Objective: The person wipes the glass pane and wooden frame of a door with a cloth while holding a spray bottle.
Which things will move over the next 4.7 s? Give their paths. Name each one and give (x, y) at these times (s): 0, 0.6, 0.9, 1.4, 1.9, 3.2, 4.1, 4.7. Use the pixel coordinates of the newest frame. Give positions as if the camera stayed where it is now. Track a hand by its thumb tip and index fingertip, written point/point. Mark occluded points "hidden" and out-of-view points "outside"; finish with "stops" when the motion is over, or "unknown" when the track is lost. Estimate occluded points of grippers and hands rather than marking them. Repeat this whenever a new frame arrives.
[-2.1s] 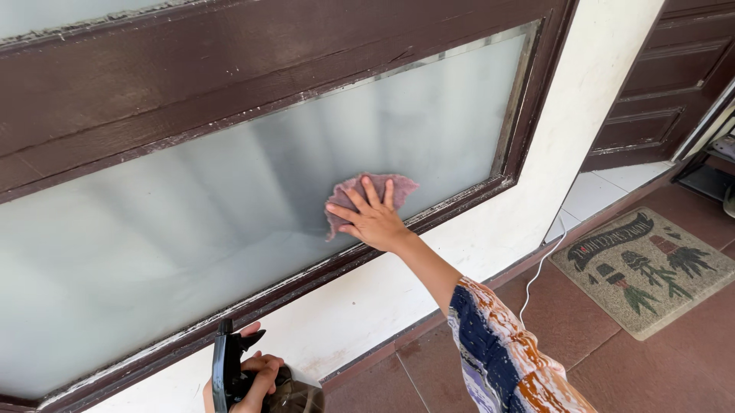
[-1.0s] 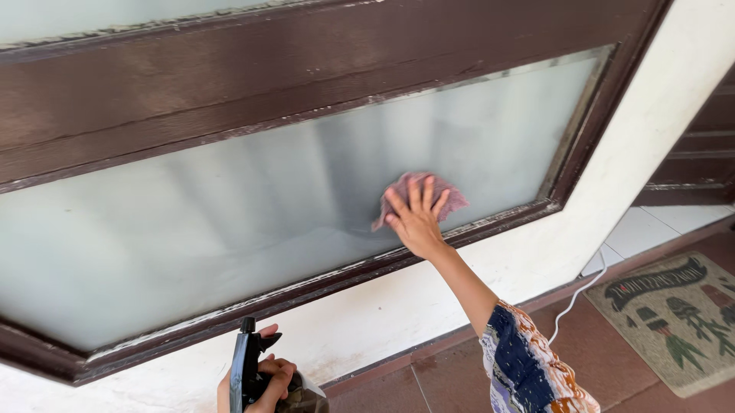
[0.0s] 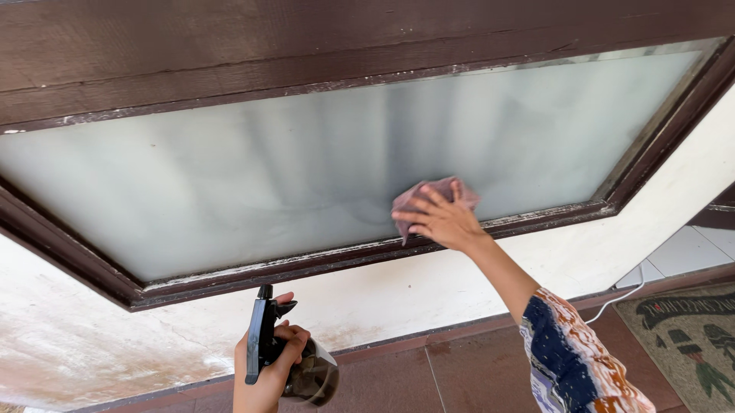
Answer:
pink cleaning cloth: (433, 205) (343, 186) (353, 227) (309, 163) (347, 229) (343, 247) (381, 244) (428, 231)
brown spray bottle with black trigger: (295, 359) (289, 370) (278, 386) (263, 393) outside outside (282, 402) (302, 389)
left hand: (301, 336)/(296, 336) (292, 349)/(291, 351) (282, 363)/(280, 355) (264, 373)/(262, 381) (250, 393)/(249, 397) (256, 392)/(251, 410) (287, 377)/(281, 389) (304, 368)/(303, 369)
right hand: (410, 230)/(394, 212) (305, 232)/(292, 196) (343, 258)/(320, 241) (269, 210)/(252, 172) (333, 253)/(315, 235) (326, 284)/(307, 258) (369, 283)/(347, 261) (416, 265)/(397, 241)

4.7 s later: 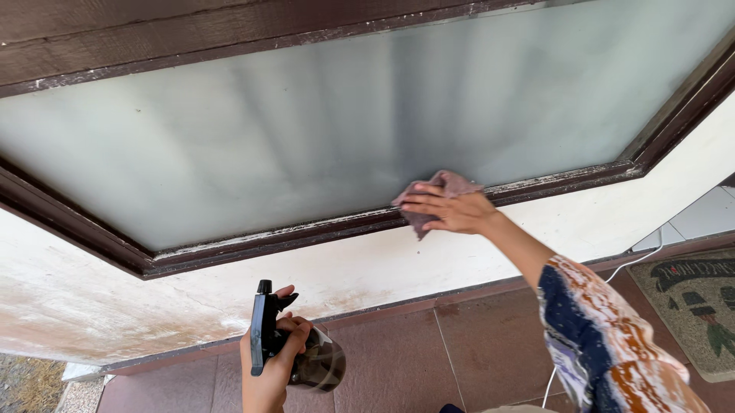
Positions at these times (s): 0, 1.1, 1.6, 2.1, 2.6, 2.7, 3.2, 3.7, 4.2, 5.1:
pink cleaning cloth: (435, 197) (488, 170) (393, 188) (511, 160) (406, 154) (407, 171) (522, 75) (343, 169) (281, 182) (390, 147)
brown spray bottle with black trigger: (301, 349) (328, 346) (335, 344) (337, 344) (336, 340) (337, 340) (333, 346) (304, 378) outside (345, 409)
left hand: (303, 329)/(302, 330) (333, 326)/(325, 338) (338, 323)/(332, 335) (344, 321)/(338, 300) (341, 319)/(338, 315) (342, 320)/(340, 303) (339, 323)/(330, 288) (309, 358)/(294, 319) (252, 407)/(233, 365) (351, 391)/(336, 353)
right hand: (421, 232)/(402, 207) (459, 195)/(452, 169) (378, 224)/(359, 202) (474, 181)/(467, 158) (379, 190)/(361, 164) (388, 200)/(367, 179) (480, 79)/(517, 43) (329, 191)/(313, 171) (272, 210)/(244, 189) (380, 184)/(354, 168)

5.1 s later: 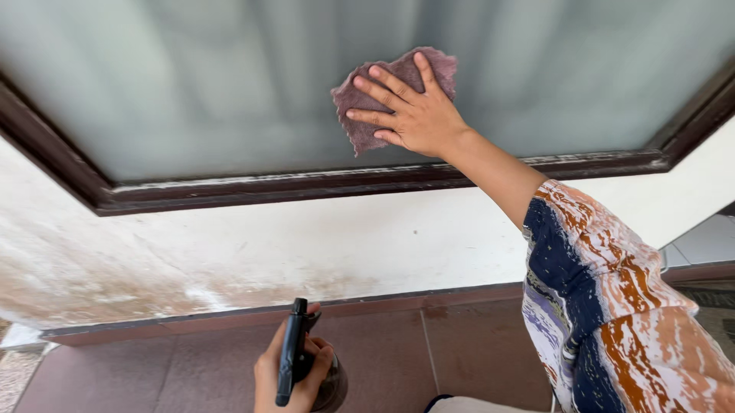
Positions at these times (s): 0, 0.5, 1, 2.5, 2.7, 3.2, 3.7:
pink cleaning cloth: (390, 95) (543, 42) (598, 46) (587, 84) (582, 42) (566, 110) (560, 39)
brown spray bottle with black trigger: (317, 369) (398, 296) (465, 231) (472, 235) (466, 227) (463, 222) (441, 212)
left hand: (325, 350)/(313, 311) (421, 277)/(420, 238) (492, 207)/(492, 193) (501, 208)/(495, 185) (494, 201)/(488, 180) (489, 193)/(484, 176) (467, 179)/(465, 171)
right hand: (377, 138)/(350, 115) (514, 69)/(507, 29) (557, 70)/(562, 21) (549, 116)/(540, 84) (533, 57)/(555, 9) (542, 146)/(524, 125) (511, 58)/(529, 12)

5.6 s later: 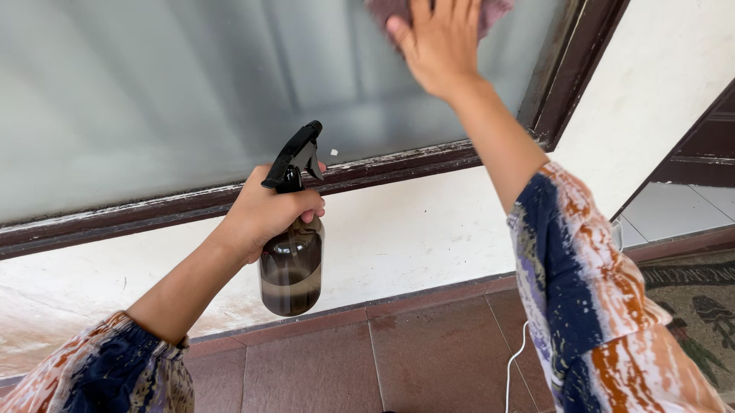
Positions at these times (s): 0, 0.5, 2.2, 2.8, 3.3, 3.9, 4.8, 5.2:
pink cleaning cloth: hidden (522, 30) (532, 24) (514, 127) (514, 124) (377, 160) (382, 165) (291, 182)
brown spray bottle with black trigger: (292, 239) (305, 239) (326, 246) (313, 277) (290, 285) (291, 288) (263, 303) (270, 309)
left hand: (318, 205)/(325, 176) (334, 206)/(341, 180) (354, 215)/(359, 186) (342, 250)/(348, 217) (315, 256)/(321, 225) (317, 257)/(323, 225) (282, 264)/(285, 239) (287, 277)/(284, 247)

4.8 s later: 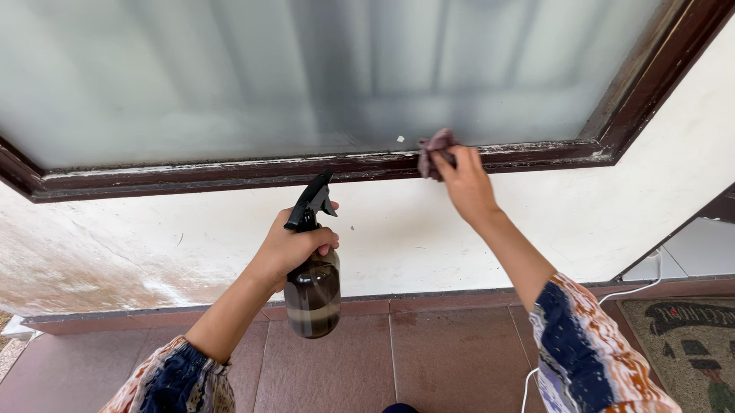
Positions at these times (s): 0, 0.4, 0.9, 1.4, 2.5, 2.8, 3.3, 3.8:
pink cleaning cloth: (436, 153) (344, 159) (460, 149) (373, 164) (218, 177) (260, 162) (99, 175) (90, 179)
brown spray bottle with black trigger: (312, 272) (318, 279) (318, 279) (321, 291) (194, 302) (169, 298) (122, 301) (104, 302)
left hand: (335, 237)/(338, 213) (338, 251)/(336, 221) (336, 246)/(333, 219) (336, 252)/(333, 233) (207, 268)/(208, 243) (181, 265)/(183, 240) (131, 267)/(131, 243) (109, 268)/(106, 244)
right hand: (441, 168)/(442, 150) (351, 174)/(338, 158) (475, 170)/(456, 156) (387, 178)/(371, 166) (233, 199)/(216, 182) (274, 184)/(250, 164) (127, 198)/(99, 176) (123, 193)/(94, 178)

